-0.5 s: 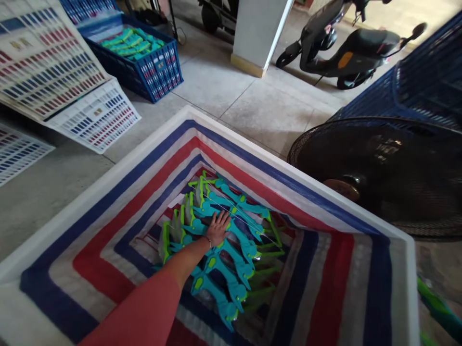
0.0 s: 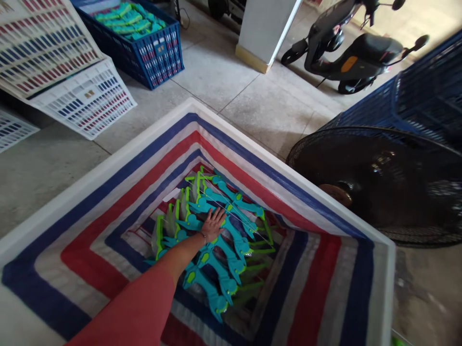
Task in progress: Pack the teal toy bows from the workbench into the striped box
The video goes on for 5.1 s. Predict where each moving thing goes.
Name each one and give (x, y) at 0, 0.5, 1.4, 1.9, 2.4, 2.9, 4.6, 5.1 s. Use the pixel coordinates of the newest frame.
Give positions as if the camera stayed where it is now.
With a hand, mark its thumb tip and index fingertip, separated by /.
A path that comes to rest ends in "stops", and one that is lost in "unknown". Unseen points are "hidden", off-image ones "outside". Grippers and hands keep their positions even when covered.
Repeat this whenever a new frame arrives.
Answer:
teal and green toy bow: hidden (396, 289) (243, 211) (234, 208) stops
left hand: (224, 229)/(226, 214) (224, 227)/(226, 215) (225, 229)/(226, 215) (225, 229)/(226, 215) (227, 223)/(227, 210) (231, 215)/(233, 204) stops

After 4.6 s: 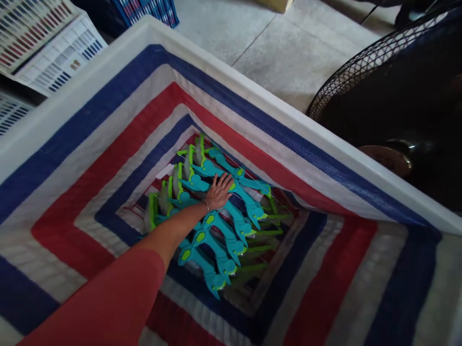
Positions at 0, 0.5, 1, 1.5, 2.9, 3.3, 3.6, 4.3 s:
left hand: (231, 193)/(233, 179) (231, 193)/(234, 179) (232, 194)/(234, 182) (232, 194)/(233, 180) (228, 199)/(230, 186) (229, 200)/(230, 187) (227, 200)/(228, 188) (225, 200)/(228, 188)

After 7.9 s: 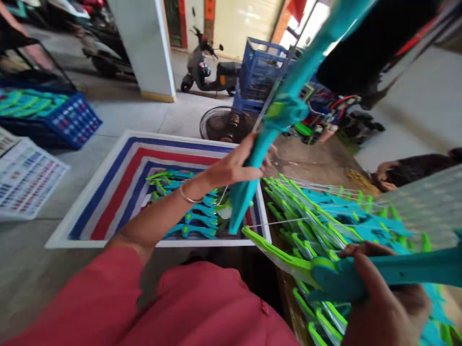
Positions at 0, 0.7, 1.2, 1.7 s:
teal and green toy bow: (280, 113) (183, 205) (182, 224) (188, 231)
teal and green toy bow: (444, 264) (237, 169) (192, 204) (188, 216)
left hand: (269, 172)/(274, 147) (185, 196)/(187, 199) (186, 215)/(188, 218) (192, 220)/(194, 223)
right hand: (352, 249)/(364, 243) (235, 185)/(237, 180) (204, 208)/(204, 203) (200, 214)/(198, 212)

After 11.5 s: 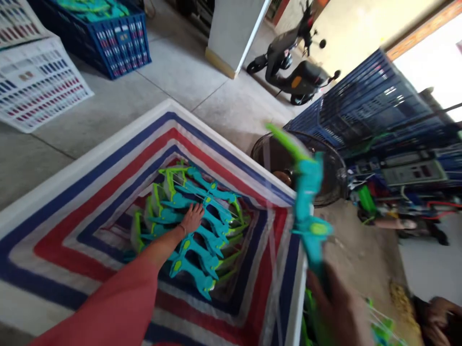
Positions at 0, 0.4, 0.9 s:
teal and green toy bow: hidden (231, 194) (217, 200)

